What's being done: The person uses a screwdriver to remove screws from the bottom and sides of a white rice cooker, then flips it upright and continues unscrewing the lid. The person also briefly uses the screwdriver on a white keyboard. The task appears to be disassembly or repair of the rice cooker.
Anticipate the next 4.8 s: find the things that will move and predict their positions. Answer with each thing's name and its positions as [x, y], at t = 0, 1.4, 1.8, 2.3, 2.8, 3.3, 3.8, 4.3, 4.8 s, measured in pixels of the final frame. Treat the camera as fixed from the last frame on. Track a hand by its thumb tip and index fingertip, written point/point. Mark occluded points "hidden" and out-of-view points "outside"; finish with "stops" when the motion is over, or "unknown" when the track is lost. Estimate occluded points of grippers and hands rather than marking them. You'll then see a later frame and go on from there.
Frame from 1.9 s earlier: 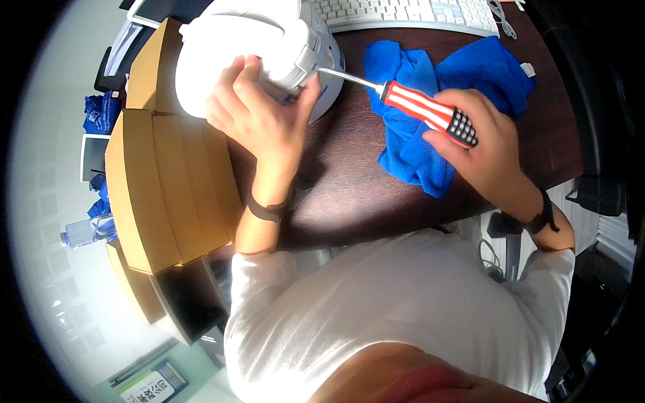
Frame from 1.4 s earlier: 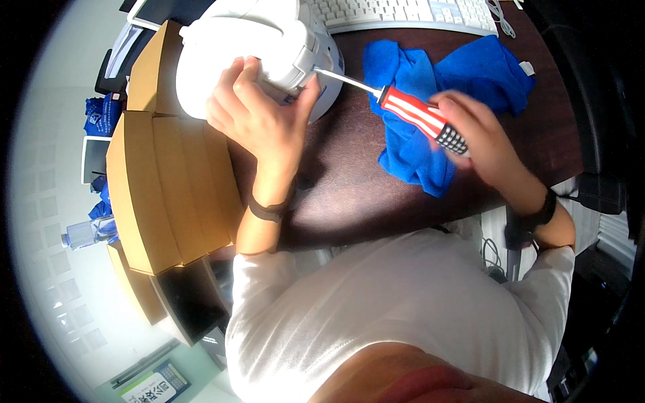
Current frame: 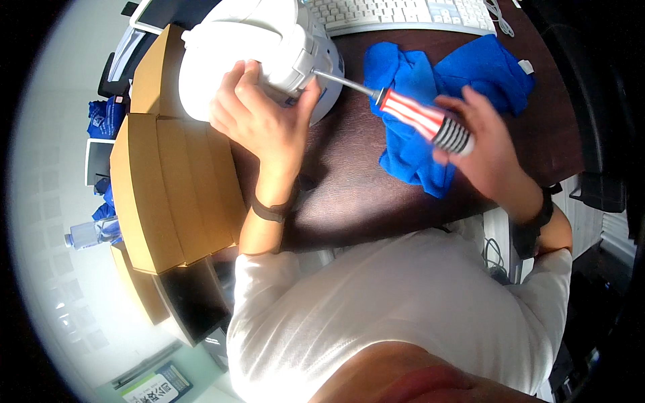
flag-patterned screwdriver: [403, 110] [402, 114] [402, 110] [401, 110] [398, 110] [408, 94] [403, 105] [420, 93] [433, 75]
left hand: [311, 78]/[255, 65] [315, 77]/[255, 63] [312, 78]/[255, 64] [311, 78]/[255, 65] [312, 78]/[254, 63] [315, 77]/[256, 63] [314, 77]/[255, 63] [315, 76]/[253, 63] [308, 83]/[315, 72]
right hand: [444, 119]/[437, 103] [445, 129]/[410, 109] [451, 119]/[410, 114] [451, 116]/[410, 115] [431, 148]/[432, 118] [458, 104]/[459, 80] [448, 101]/[426, 112] [458, 96]/[442, 95] [461, 77]/[448, 78]

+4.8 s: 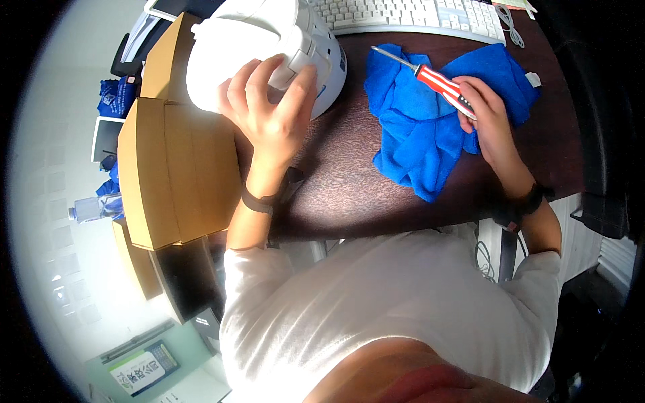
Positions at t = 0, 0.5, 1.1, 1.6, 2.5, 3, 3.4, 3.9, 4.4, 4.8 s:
flag-patterned screwdriver: [433, 81] [432, 82] [418, 98] [431, 85] [431, 78] [433, 75] [432, 76] [435, 68] stops
white rice cooker: [266, 53] [274, 50] [273, 54] [271, 57] [267, 67] [268, 75] [269, 79] [268, 83] [257, 90] [266, 80]
left hand: [307, 81]/[313, 71] [299, 82]/[303, 72] [303, 82]/[308, 71] [351, 143]/[351, 136] [238, 17]/[231, 22] [230, 26]/[225, 44] [219, 39]/[226, 25] [239, 37]/[227, 41] [228, 119]/[190, 84] [228, 119]/[192, 80]
right hand: [462, 85]/[450, 84] [458, 87]/[445, 86] [446, 104]/[435, 99] [457, 93]/[449, 89] [450, 94]/[452, 80] [451, 95]/[452, 80] [450, 99]/[453, 83] [411, 36]/[409, 26] outside [201, 0]/outside

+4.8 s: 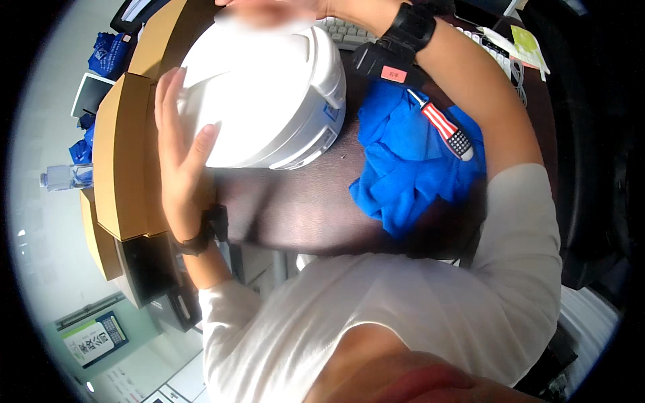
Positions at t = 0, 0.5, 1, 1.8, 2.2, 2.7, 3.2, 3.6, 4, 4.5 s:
white rice cooker: [264, 94] [268, 91] [275, 90] [274, 80] [264, 82] [268, 79] [259, 84] [256, 84] [264, 78] [264, 93]
left hand: [215, 125]/[185, 70] [210, 126]/[182, 71] [239, 133]/[197, 69] [296, 129]/[228, 37] [270, 89]/[268, 44] [301, 100]/[289, 44] [304, 107]/[287, 48] [301, 101]/[285, 44] [288, 109]/[297, 81] [294, 107]/[315, 85]
right hand: outside outside outside outside/[253, 6] outside outside/[212, 17] [294, 91]/[291, 50] [305, 91]/[288, 34] [303, 97]/[288, 40] [366, 108]/[355, 49]

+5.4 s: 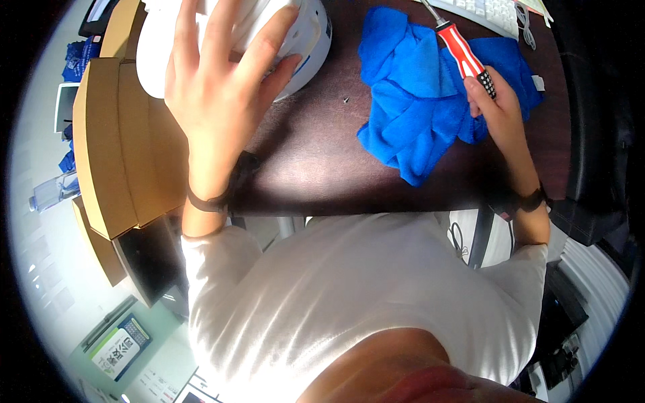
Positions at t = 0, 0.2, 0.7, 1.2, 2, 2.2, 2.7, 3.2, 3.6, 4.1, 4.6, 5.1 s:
flag-patterned screwdriver: [455, 43] [458, 44] [461, 51] [453, 60] [449, 96] [448, 98] [450, 101] [469, 94] [472, 97] [463, 101] stops
white rice cooker: [235, 40] [238, 33] [248, 24] [248, 24] [248, 24] [248, 24] [248, 24] [248, 24] [228, 30] [218, 43] stops
small metal screw: [346, 100] [346, 100] hidden hidden [355, 34] [359, 37] [364, 41] [372, 8] [361, 10] [345, 20] [348, 19] [339, 27]
left hand: [289, 48]/[302, 7] [291, 54]/[287, 1] [349, 111]/[347, 88] [336, 106]/[332, 98] [333, 34]/[352, 33] [336, 34]/[354, 34] [350, 40]/[365, 36] [163, 84]/[206, 80] outside outside/[140, 7] outside/[142, 4] outside/[143, 3]
right hand: [464, 79]/[467, 88] [463, 76]/[462, 86] [464, 85]/[462, 91] [456, 95]/[461, 97] [459, 129]/[464, 113] [459, 130]/[465, 113] [463, 132]/[469, 120] [482, 131]/[475, 115] [480, 134]/[477, 115] [475, 141]/[473, 118] stops

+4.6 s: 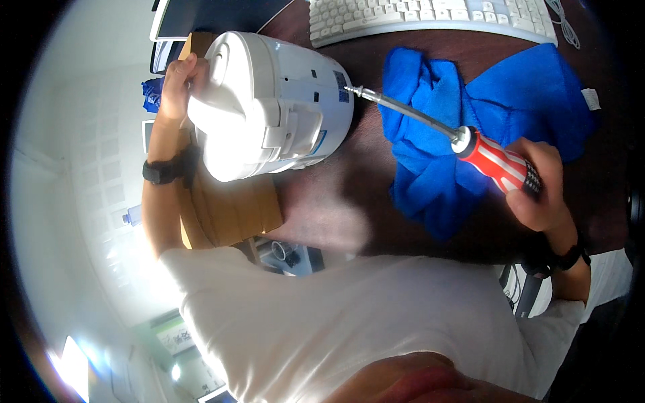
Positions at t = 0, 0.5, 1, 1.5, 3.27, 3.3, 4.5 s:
flag-patterned screwdriver: [482, 154] [476, 161] [472, 161] [472, 143] [431, 154] [431, 154] [419, 156]
white rice cooker: [271, 106] [267, 107] [268, 109] [269, 100] [264, 117] [262, 119] [280, 120]
small metal screw: [349, 89] [335, 106] [324, 107] [343, 84] [325, 120] [323, 120] [309, 121]
left hand: [185, 56]/[189, 92] [189, 65]/[190, 92] [209, 64]/[205, 85] [201, 48]/[201, 72] [219, 81]/[228, 51] [223, 86]/[229, 55] [303, 124]/[258, 84]
right hand: [501, 195]/[506, 165] [499, 202]/[504, 169] [496, 203]/[504, 173] [499, 185]/[511, 169] [461, 187]/[478, 176] [460, 187]/[477, 175] [448, 193]/[468, 176]

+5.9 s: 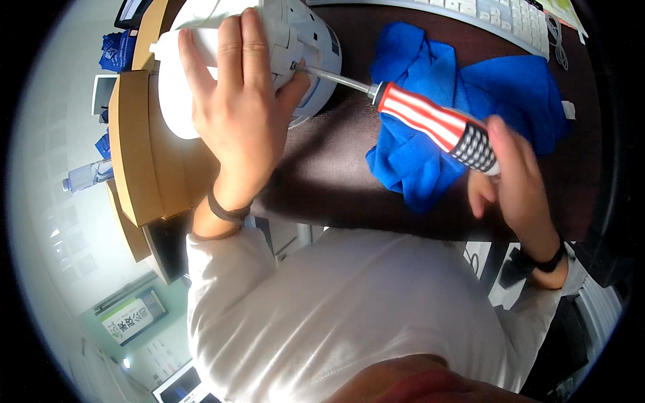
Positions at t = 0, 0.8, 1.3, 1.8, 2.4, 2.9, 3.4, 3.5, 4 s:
flag-patterned screwdriver: [409, 109] [406, 115] [402, 118] [402, 100] [405, 92] [406, 92] [403, 92] [406, 81] [400, 85]
left hand: [293, 68]/[266, 8] [291, 70]/[270, 15] [282, 63]/[284, 53] [280, 56]/[280, 45] [281, 58]/[282, 44] [281, 58]/[281, 43] [286, 58]/[278, 42] [287, 57]/[277, 41] [285, 54]/[266, 25]
right hand: [482, 137]/[467, 156] [449, 170]/[467, 131] [439, 177]/[460, 133] [456, 156]/[468, 125] [455, 151]/[472, 93] [473, 101]/[458, 111] [461, 122]/[458, 84] [472, 96]/[456, 95] [432, 139]/[444, 94]

